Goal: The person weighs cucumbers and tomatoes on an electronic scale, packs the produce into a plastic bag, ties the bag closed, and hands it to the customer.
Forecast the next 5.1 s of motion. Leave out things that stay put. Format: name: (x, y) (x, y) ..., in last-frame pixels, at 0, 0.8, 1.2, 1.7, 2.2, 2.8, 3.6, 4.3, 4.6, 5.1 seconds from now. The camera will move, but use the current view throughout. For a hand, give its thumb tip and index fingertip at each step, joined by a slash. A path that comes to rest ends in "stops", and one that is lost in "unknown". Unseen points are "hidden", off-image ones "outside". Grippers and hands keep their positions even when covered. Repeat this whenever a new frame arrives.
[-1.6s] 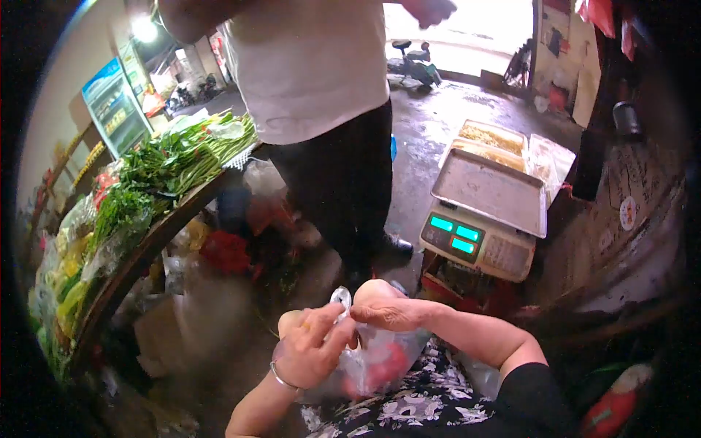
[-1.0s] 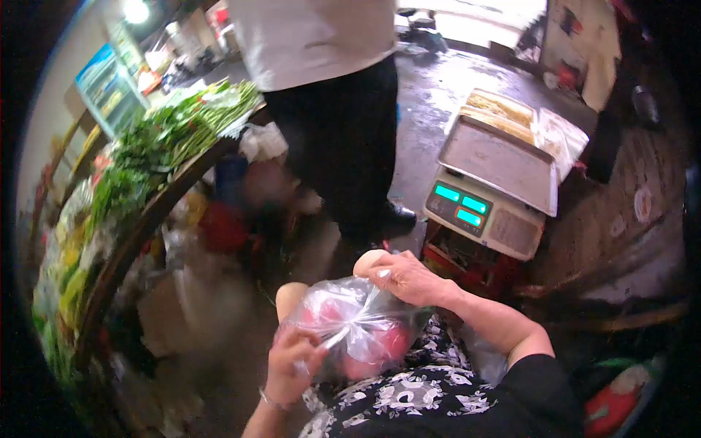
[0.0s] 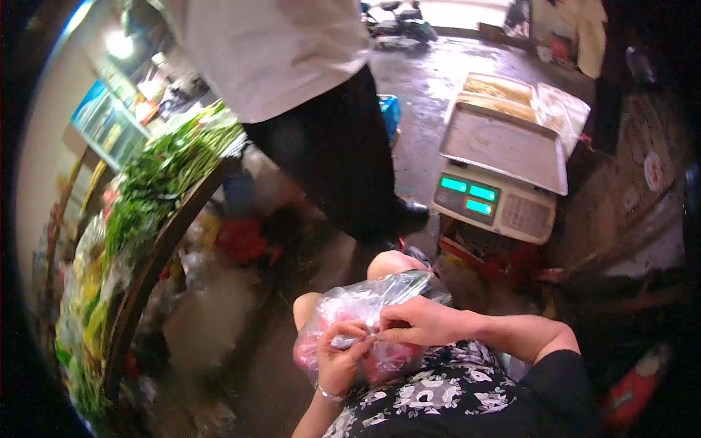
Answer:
clear plastic bag of tomatoes and cucumbers: (368, 326) (397, 325) (386, 321) (387, 326) (390, 327) (397, 317) (381, 329) (373, 327) stops
left hand: (373, 341)/(366, 338) (364, 322)/(360, 316) (373, 357)/(373, 351) (348, 351)/(340, 343) (358, 354)/(332, 326) (387, 334)/(373, 314) (375, 332)/(371, 304) (371, 332)/(366, 301) (369, 332)/(363, 302) (367, 332)/(360, 305)
right hand: (386, 335)/(387, 330) (379, 313)/(368, 310) (377, 322)/(370, 318) (380, 348)/(374, 337) (374, 349)/(362, 335) (386, 338)/(371, 324) (378, 337)/(364, 323) (373, 329)/(364, 318) stops

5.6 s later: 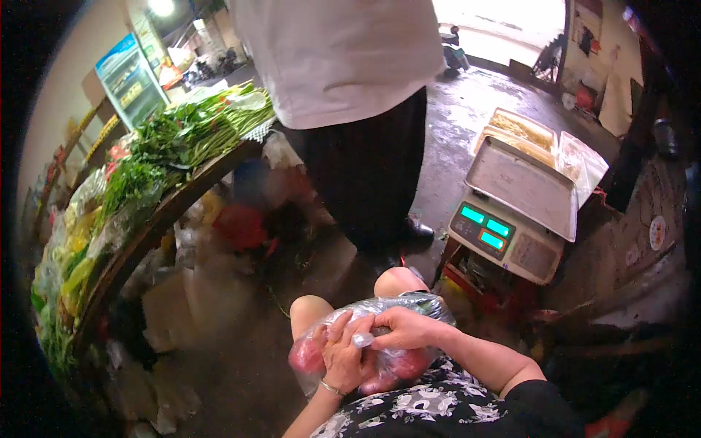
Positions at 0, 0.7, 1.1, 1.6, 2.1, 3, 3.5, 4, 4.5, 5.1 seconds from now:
clear plastic bag of tomatoes and cucumbers: (370, 345) (387, 347) (472, 246) (537, 178) stops
left hand: (371, 344)/(371, 319) (322, 356)/(306, 334) (318, 347)/(310, 329) (323, 339)/(318, 325) (321, 324)/(318, 317) (373, 355)/(378, 347) (370, 353)/(373, 348) (371, 355)/(375, 349) (376, 353)/(379, 348) (380, 354)/(381, 348)
right hand: (371, 344)/(364, 332) (372, 334)/(378, 341) (508, 194)/(503, 192) (547, 133)/(546, 137) (523, 171)/(528, 153) (372, 331)/(369, 326) (374, 331)/(371, 326) (377, 333)/(372, 327) (376, 331)/(375, 326) (379, 332)/(379, 327)

